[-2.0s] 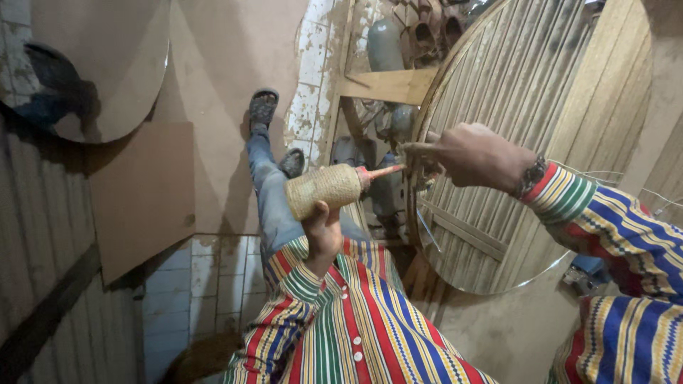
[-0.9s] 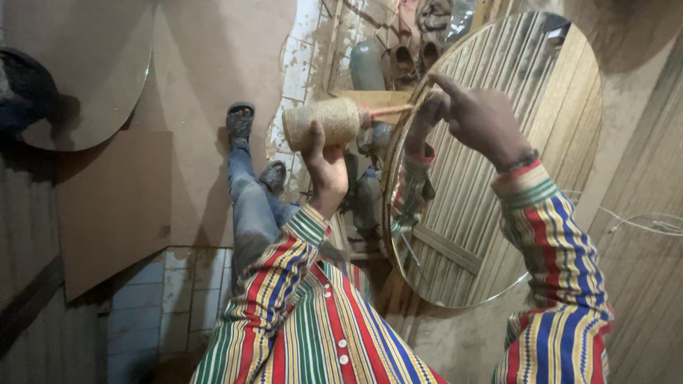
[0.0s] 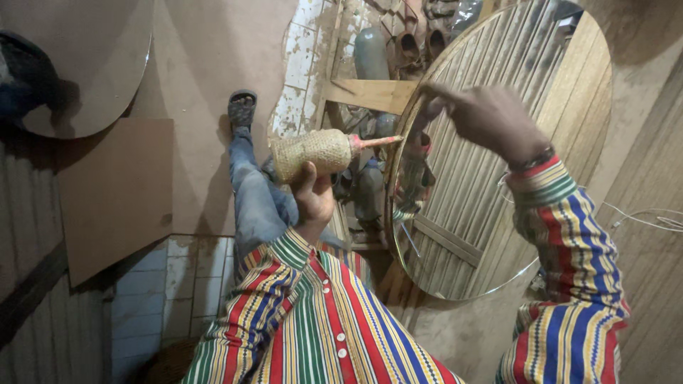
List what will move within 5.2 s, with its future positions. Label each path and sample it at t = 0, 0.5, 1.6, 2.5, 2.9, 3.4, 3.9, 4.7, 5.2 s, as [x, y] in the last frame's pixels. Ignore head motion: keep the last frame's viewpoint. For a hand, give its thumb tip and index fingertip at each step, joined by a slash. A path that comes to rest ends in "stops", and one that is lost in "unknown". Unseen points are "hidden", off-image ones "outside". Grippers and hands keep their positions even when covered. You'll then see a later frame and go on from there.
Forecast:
twine-wrapped glue bottle with red nozzle: [313, 155] [307, 182] [283, 93] [302, 100] [299, 91] [322, 106] [305, 100] [327, 90] [412, 157]
left hand: [308, 162]/[302, 144] [299, 191]/[310, 172] [264, 66]/[297, 78] [303, 64]/[322, 94] [298, 57]/[318, 87] [326, 71]/[342, 99] [305, 66]/[326, 99] [323, 54]/[349, 86] [418, 137]/[418, 177]
right hand: [445, 102]/[420, 91] [439, 128]/[404, 120] [424, 120]/[411, 83] [308, 228]/[320, 210] [283, 179]/[291, 153] [329, 204]/[343, 189] [346, 184]/[361, 172] [432, 139]/[413, 111] [411, 161]/[452, 160]

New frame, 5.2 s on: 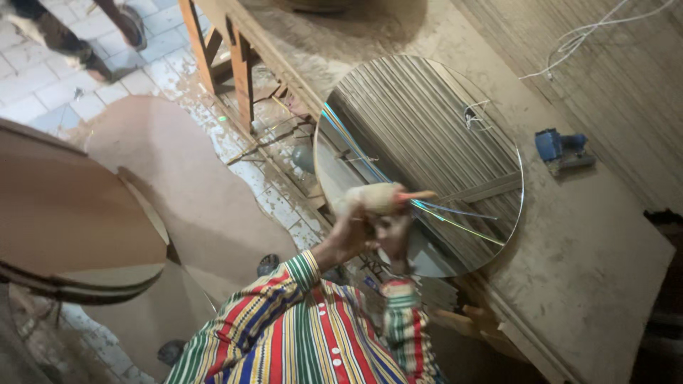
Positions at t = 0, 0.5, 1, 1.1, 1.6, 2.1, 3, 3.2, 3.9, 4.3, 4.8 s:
twine-wrapped glue bottle with red nozzle: [376, 198] [490, 180] stops
round mirror with wooden backing: [419, 165] [419, 165] [419, 168] [413, 171] [391, 168] [413, 155] [414, 182] [397, 190] [388, 184] [404, 171] [420, 154]
left hand: [354, 197]/[384, 212] [330, 158]/[302, 141] [329, 172]/[324, 158] [324, 176]/[321, 166] [336, 238]/[329, 228] [371, 242]/[363, 238] [330, 199]/[328, 183] [321, 245]/[317, 232] [297, 239]/[317, 229] [338, 249]/[348, 236] [357, 221]/[373, 219]
right hand: [365, 215]/[385, 187] [446, 226]/[481, 212] [494, 244]/[497, 241] [492, 248]/[491, 247] [510, 185]/[509, 181] [524, 162]/[520, 159] [448, 281]/[442, 276] [461, 285]/[463, 278] [459, 277]/[459, 272] [464, 273]/[452, 269] [502, 226]/[511, 209]

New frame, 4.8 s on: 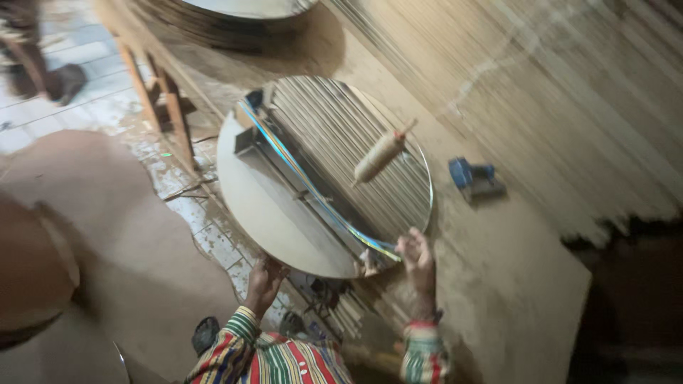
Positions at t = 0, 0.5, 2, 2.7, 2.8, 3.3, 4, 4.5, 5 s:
twine-wrapped glue bottle with red nozzle: [386, 149] [369, 140] [206, 244] [239, 280] [241, 284] [252, 304] [283, 318] [294, 315] [289, 322]
round mirror with wooden backing: [324, 177] [321, 164] stops
left hand: [265, 242]/[281, 240] [216, 278]/[229, 267] [215, 248]/[195, 241] [245, 285]/[236, 284] [248, 288]/[239, 289] [256, 309]/[245, 305] [278, 327]/[276, 313] [283, 321]/[288, 305] [274, 328]/[289, 305]
right hand: [400, 242]/[410, 227] [358, 137]/[378, 105] [264, 200]/[236, 187] [260, 193]/[231, 202] [269, 193]/[245, 206] [279, 212]/[254, 234] [303, 238]/[277, 259] [313, 235]/[298, 266] [353, 262]/[335, 277]

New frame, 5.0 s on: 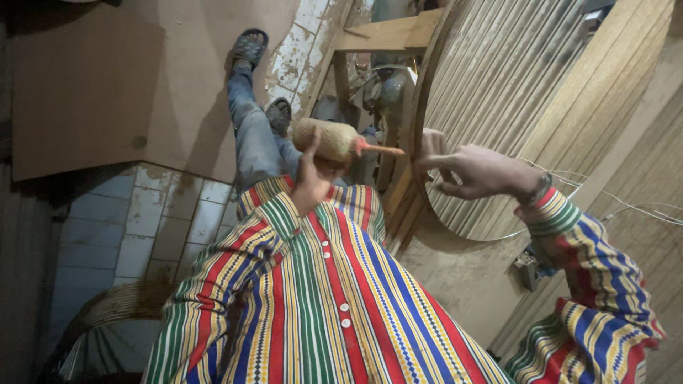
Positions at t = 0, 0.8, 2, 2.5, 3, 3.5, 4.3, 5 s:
twine-wrapped glue bottle with red nozzle: [326, 141] [295, 80] outside outside [337, 34] [318, 71] [281, 98] [270, 102]
left hand: [316, 128]/[341, 129] [283, 67]/[295, 59] outside outside [336, 43]/[328, 25] [320, 73]/[315, 60] [269, 86]/[279, 78] [237, 79]/[278, 84]
right hand: [439, 187]/[411, 173] [476, 58]/[448, 36] [507, 18]/outside [512, 15]/outside [491, 33]/[448, 4] [458, 69]/[412, 40] [374, 116]/[367, 104] [429, 45]/[418, 31]

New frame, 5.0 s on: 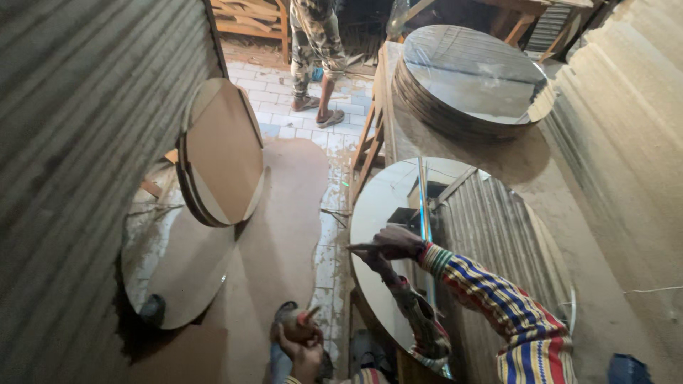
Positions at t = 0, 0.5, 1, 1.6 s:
twine-wrapped glue bottle with red nozzle: [298, 325] [308, 329] [294, 324] [320, 304]
left hand: [275, 317]/[301, 312] [284, 318]/[312, 313] [280, 313]/[298, 304] [332, 307]/[323, 302]
right hand: [376, 251]/[367, 248] [353, 231]/[338, 219] [381, 289]/[364, 283] [386, 264]/[356, 244]

